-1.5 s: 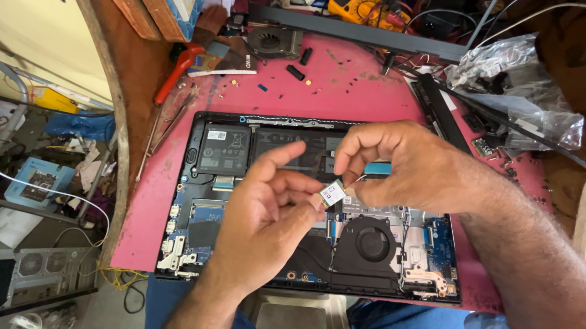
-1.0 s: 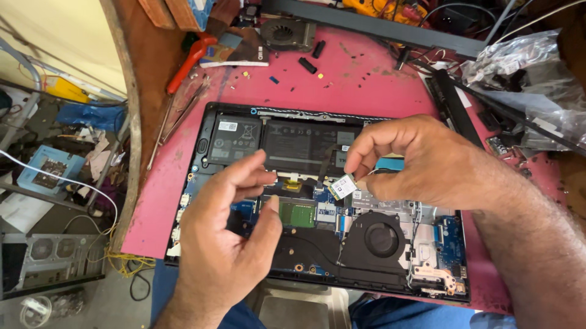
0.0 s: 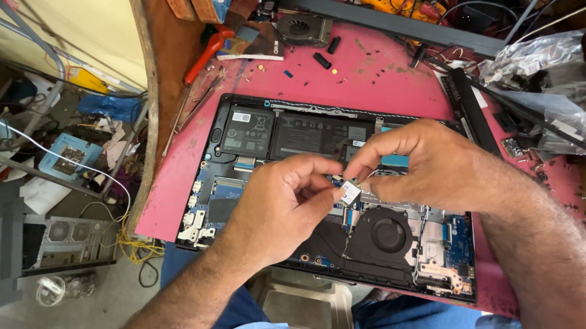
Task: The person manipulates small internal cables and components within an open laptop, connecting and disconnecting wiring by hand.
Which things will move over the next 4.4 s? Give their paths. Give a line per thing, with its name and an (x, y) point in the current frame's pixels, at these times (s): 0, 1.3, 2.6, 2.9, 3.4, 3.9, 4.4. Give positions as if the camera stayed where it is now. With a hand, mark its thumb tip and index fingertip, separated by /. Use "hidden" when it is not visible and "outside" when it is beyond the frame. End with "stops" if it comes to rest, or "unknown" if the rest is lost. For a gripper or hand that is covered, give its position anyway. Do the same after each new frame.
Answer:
small Wi-Fi card with white label: (349, 193) (347, 195) (341, 190) (338, 192) (341, 197) (342, 199) (343, 209)
thin white antenna cable: (372, 174) (366, 175) (366, 172) (359, 171) (361, 177) (365, 178) (364, 188)
left hand: (339, 194)/(339, 172) (335, 203)/(327, 153) (329, 197)/(319, 152) (326, 198)/(317, 154) (327, 202)/(317, 157) (318, 197)/(298, 150) (310, 222)/(296, 188)
right hand: (368, 189)/(351, 179) (365, 190)/(345, 178) (365, 231)/(334, 172) (347, 200)/(333, 176) (346, 207)/(329, 184) (350, 194)/(343, 186) (351, 205)/(349, 197)

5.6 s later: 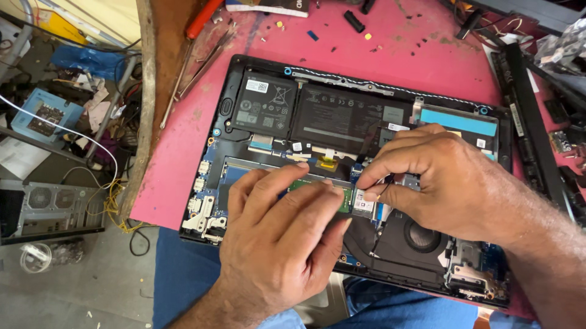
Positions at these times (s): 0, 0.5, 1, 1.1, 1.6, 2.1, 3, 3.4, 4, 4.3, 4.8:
small Wi-Fi card with white label: (364, 202) (365, 203) (363, 199) (363, 199) (364, 201) (357, 200) (355, 206) (356, 214) stops
thin white antenna cable: (387, 185) (385, 183) (385, 178) (386, 178) (403, 170) (413, 168) (415, 168) (429, 170) (464, 206) (463, 201) (451, 183)
thin black antenna cable: hidden hidden hidden hidden hidden (388, 174) (386, 175) (379, 179) (379, 184) stops
left hand: (344, 223)/(337, 192) (364, 247)/(355, 201) (365, 240)/(362, 204) (365, 239)/(363, 204) (366, 239)/(362, 203) (361, 243)/(356, 202) (358, 245)/(354, 209) (360, 250)/(356, 215) (357, 255)/(353, 222) stops
right hand: (371, 196)/(365, 185) (378, 201)/(363, 188) (379, 196)/(361, 184) (379, 197)/(363, 184) (389, 186)/(370, 170) (387, 191)/(370, 175) (386, 203)/(365, 174) (391, 194)/(372, 166) (421, 186)/(398, 164) (426, 182)/(405, 159) (426, 153)/(406, 155)

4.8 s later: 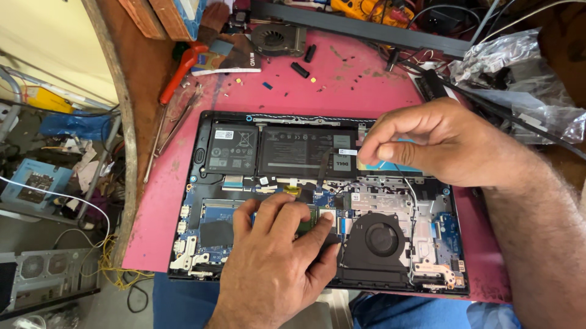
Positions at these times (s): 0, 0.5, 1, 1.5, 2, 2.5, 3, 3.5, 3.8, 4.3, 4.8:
thin white antenna cable: (404, 178) (398, 174) (360, 172) (372, 180) (384, 187) hidden hidden hidden hidden hidden hidden
thin black antenna cable: (347, 187) (347, 187) (347, 187) (347, 187) (343, 203) (339, 192) (358, 181) (355, 187) (349, 197) (347, 206) (338, 203)
right hand: (381, 156)/(366, 159) (375, 161)/(360, 160) (370, 172)/(355, 169) (384, 200)/(394, 208) (351, 214)/(334, 194) (347, 195)/(342, 186) (360, 164)/(352, 153) (358, 173)/(351, 166) (358, 198)/(352, 192) (351, 202)/(347, 196) (349, 194)/(332, 189)

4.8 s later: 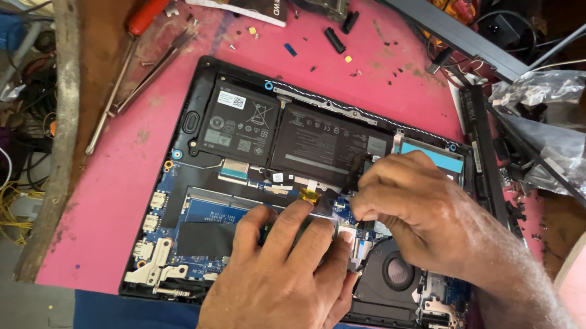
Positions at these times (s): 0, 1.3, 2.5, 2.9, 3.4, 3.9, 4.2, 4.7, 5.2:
left hand: (352, 279)/(341, 239) (354, 280)/(348, 238) (351, 278)/(350, 238) (352, 277)/(346, 248) (356, 269)/(359, 244) (346, 268)/(355, 246) (338, 265)/(353, 243) (333, 262)/(344, 240) (336, 260)/(343, 236)
right hand: (377, 218)/(362, 212) (384, 217)/(354, 218) (386, 222)/(362, 217) (380, 223)/(366, 220) (380, 217)/(371, 213) (366, 230)/(369, 224) (365, 224)/(376, 223) (356, 230)/(367, 220) (362, 218)/(373, 215)

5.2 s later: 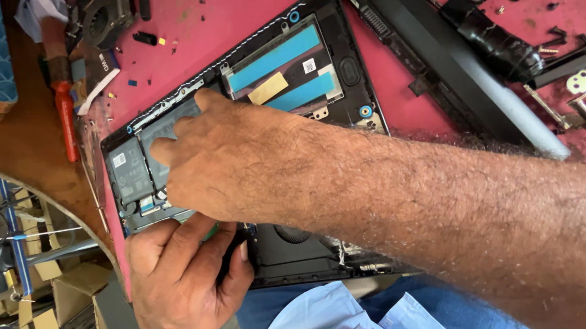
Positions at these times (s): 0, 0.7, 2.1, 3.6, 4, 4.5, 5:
right hand: (233, 192)/(234, 184) (228, 197)/(231, 185) (231, 202)/(238, 188) (220, 202)/(235, 190) (229, 199)/(242, 189) (230, 202)/(243, 191) (219, 201)/(237, 189)

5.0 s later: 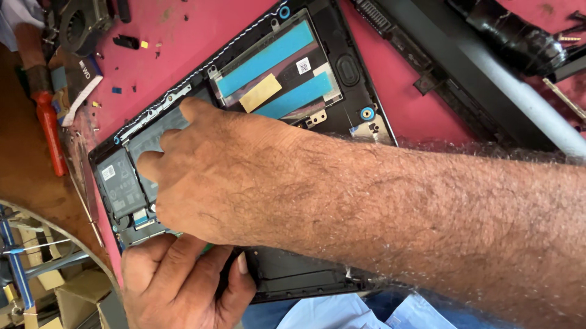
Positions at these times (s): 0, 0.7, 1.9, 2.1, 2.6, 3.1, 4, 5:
left hand: (238, 250)/(228, 234) (233, 252)/(228, 231) (236, 263)/(226, 234) (236, 265)/(228, 234) (234, 266)/(227, 233) (235, 262)/(226, 231) (233, 260)/(225, 227) (228, 258)/(225, 231)
right hand: (210, 209)/(228, 195) (218, 210)/(227, 196) (232, 219)/(237, 203) (239, 217)/(242, 201) (230, 215)/(238, 198) (225, 217)/(239, 202) (229, 222)/(239, 209) (229, 220)/(243, 203)

